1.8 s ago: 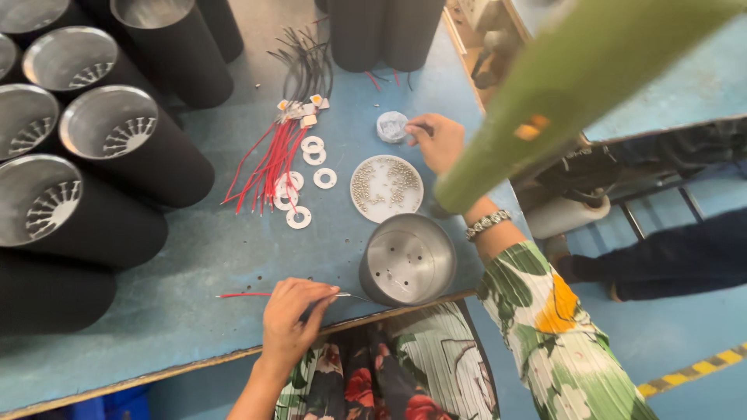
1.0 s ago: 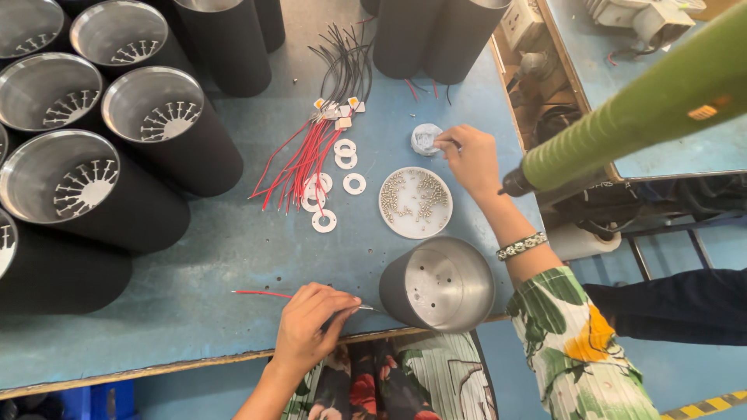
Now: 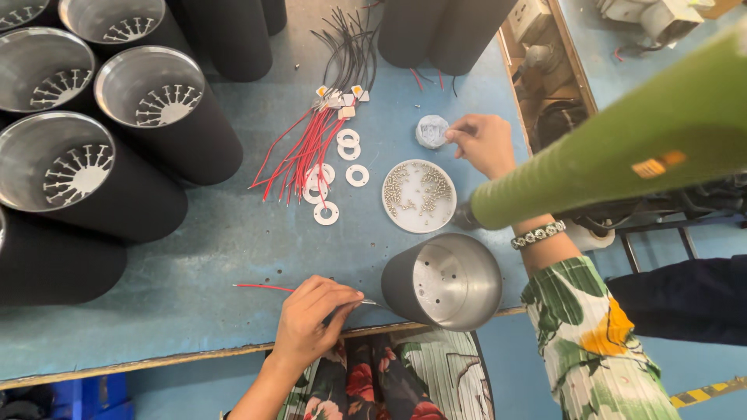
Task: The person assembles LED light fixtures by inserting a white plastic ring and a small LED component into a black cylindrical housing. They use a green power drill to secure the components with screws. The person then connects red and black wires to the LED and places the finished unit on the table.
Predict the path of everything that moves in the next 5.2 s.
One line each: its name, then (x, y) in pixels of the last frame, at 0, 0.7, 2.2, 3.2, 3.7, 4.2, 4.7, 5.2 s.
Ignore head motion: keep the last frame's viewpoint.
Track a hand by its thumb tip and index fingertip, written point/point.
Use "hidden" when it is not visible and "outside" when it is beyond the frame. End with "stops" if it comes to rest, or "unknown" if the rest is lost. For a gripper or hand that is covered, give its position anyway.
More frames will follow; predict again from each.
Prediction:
LED chip with red and black wires: (368, 301) (368, 307) (358, 292) (401, 361) (415, 372) (420, 386) (431, 397) (430, 398)
small yellow paste applicator stick: (447, 133) (462, 127) (566, 139) (437, 331) (477, 278) (478, 322) (479, 370) (455, 377)
left hand: (354, 304)/(354, 295) (357, 308)/(355, 300) (347, 294)/(344, 287) (378, 353)/(373, 370) (402, 377)/(391, 374) (395, 386)/(404, 373) (411, 393)/(406, 396) (406, 394)/(405, 397)
right hand: (450, 134)/(449, 133) (480, 122)/(479, 121) (581, 149)/(579, 144) (472, 330)/(470, 324) (500, 281)/(497, 274) (652, 237)/(640, 229) (510, 370)/(512, 359) (483, 371)/(485, 367)

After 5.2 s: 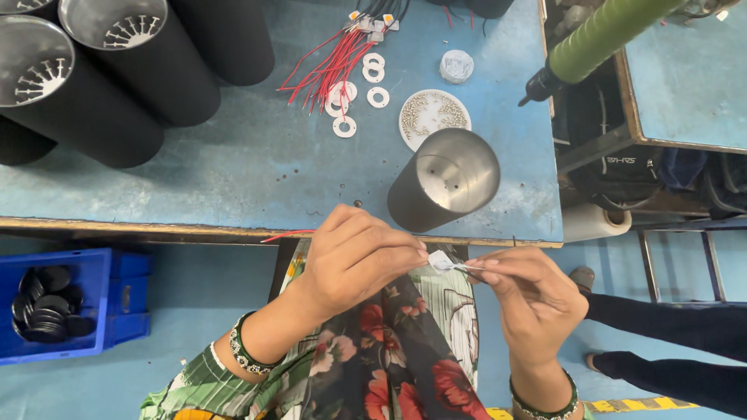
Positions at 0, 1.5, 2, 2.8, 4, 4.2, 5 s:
LED chip with red and black wires: (440, 261) (438, 276) (438, 276) (435, 266) (402, 246) (407, 247) (432, 239)
small yellow paste applicator stick: (462, 267) (457, 269) (459, 268) hidden (469, 60) stops
left hand: (418, 260)/(418, 254) (413, 268)/(415, 266) (415, 269)/(415, 266) (408, 259)/(412, 256) (387, 249)/(379, 236) (392, 249)/(385, 235) (408, 237)/(410, 230)
right hand: (489, 268)/(491, 264) (477, 256)/(479, 263) (478, 258)/(484, 263) (524, 219)/(524, 214) (559, 105)/(567, 88) (557, 220)/(557, 206) (467, 263)/(455, 262)

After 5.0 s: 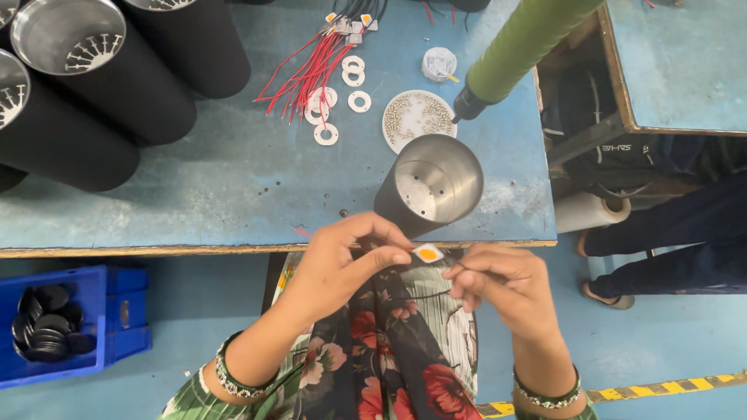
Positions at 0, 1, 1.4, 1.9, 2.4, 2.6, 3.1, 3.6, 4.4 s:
LED chip with red and black wires: (427, 253) (493, 182) (470, 209) (461, 218) (473, 201) (475, 200) (472, 194) (471, 191) (462, 197)
left hand: (401, 256)/(403, 247) (436, 169)/(437, 149) (410, 196)/(417, 180) (400, 204)/(414, 182) (425, 180)/(430, 162) (430, 178)/(433, 163) (426, 173)/(430, 157) (426, 169)/(429, 156) (421, 185)/(428, 171)
right hand: (465, 275)/(453, 273) (508, 193)/(527, 179) (491, 201)/(490, 189) (496, 201)/(478, 184) (488, 211)/(489, 198) (482, 214)/(496, 200) (481, 216)/(494, 199) (481, 215)/(496, 196) (478, 227)/(492, 209)

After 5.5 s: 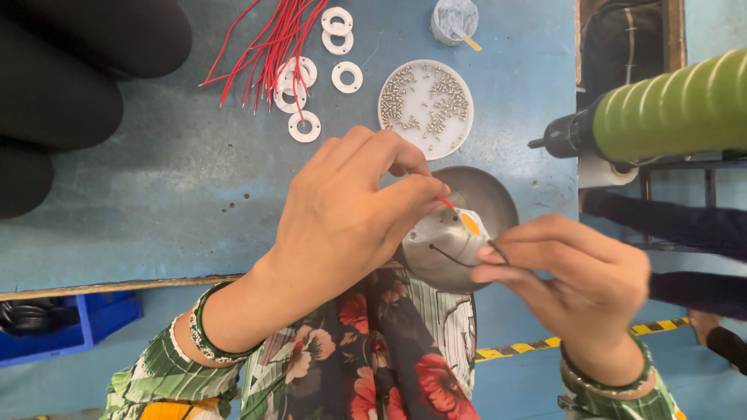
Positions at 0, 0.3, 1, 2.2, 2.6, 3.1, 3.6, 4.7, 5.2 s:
black cylindrical housing: (455, 229) (455, 229) (451, 234) (461, 407) (458, 378) (463, 390) (468, 403) (411, 330) (398, 245)
LED chip with red and black wires: (470, 223) (489, 203) (484, 186) (519, 412) hidden hidden hidden hidden hidden
left hand: (436, 205)/(433, 194) (439, 195)/(447, 185) (494, 264)/(479, 145) outside/(532, 415) outside outside outside (369, 312)/(377, 284) (388, 253)/(384, 234)
right hand: (476, 263)/(505, 249) (454, 267)/(482, 251) (450, 241)/(461, 237) (404, 359)/(443, 266) (425, 340)/(436, 285) (428, 388)/(452, 302) (416, 391)/(451, 293) (361, 323)/(474, 295) (337, 271)/(443, 234)

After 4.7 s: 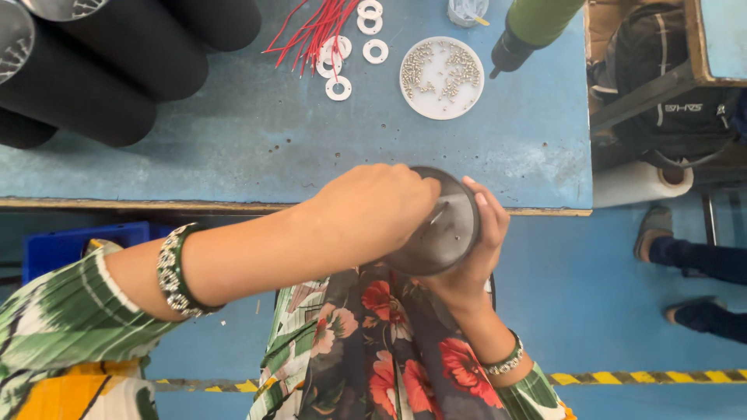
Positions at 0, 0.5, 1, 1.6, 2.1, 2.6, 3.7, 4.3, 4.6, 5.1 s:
black cylindrical housing: (430, 224) (423, 180) (423, 180) (425, 184) (420, 185) (422, 188) (428, 182) stops
left hand: (396, 231)/(403, 208) (413, 190)/(410, 174) (399, 197)/(401, 189) (413, 188)/(414, 176) (395, 196)/(400, 186) (416, 186)/(422, 172) (406, 195)/(409, 187) (406, 203)/(411, 191) (410, 199)/(416, 188) (428, 196)/(432, 186)
right hand: (389, 248)/(483, 196) (371, 216)/(461, 178) (382, 227)/(452, 164) (381, 230)/(445, 174) (379, 228)/(449, 169) (382, 227)/(447, 171) (384, 225)/(444, 176) (384, 227)/(446, 174) (383, 231)/(434, 174) (385, 227)/(418, 182)

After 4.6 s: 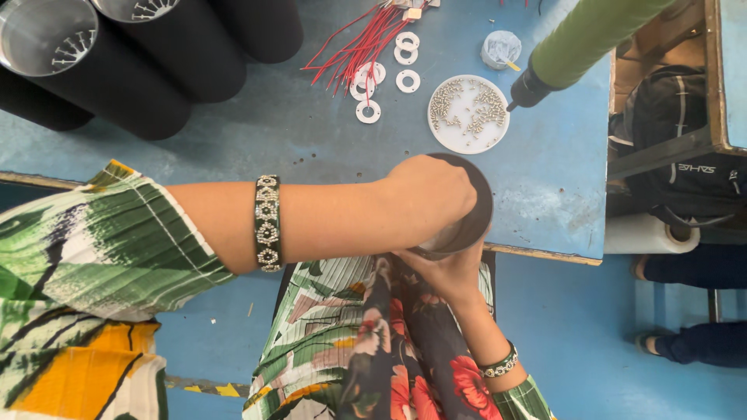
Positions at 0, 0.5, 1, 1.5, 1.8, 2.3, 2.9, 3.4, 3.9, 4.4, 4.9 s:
black cylindrical housing: (448, 209) (449, 208) (451, 216) (445, 218) (448, 225) (448, 231) (448, 228) stops
white plastic ring: (368, 112) (368, 112) (368, 112) (368, 112) (368, 112) (368, 112) (368, 112) (368, 112) (368, 112) (375, 120) (376, 129)
left hand: (426, 220)/(433, 210) (444, 219)/(448, 210) (446, 211)/(454, 195) (405, 286)/(402, 223) (400, 288)/(391, 229) (406, 292)/(395, 236) (407, 287)/(392, 240) (404, 279)/(391, 241) (387, 103)/(390, 80) (372, 129)/(373, 109) (367, 137)/(374, 118)
right hand: (395, 249)/(451, 199) (397, 245)/(434, 204) (398, 247)/(441, 201) (398, 257)/(433, 203) (400, 262)/(427, 209) (402, 269)/(434, 210) (400, 264)/(433, 207) (403, 265)/(430, 212) (405, 266)/(428, 226) stops

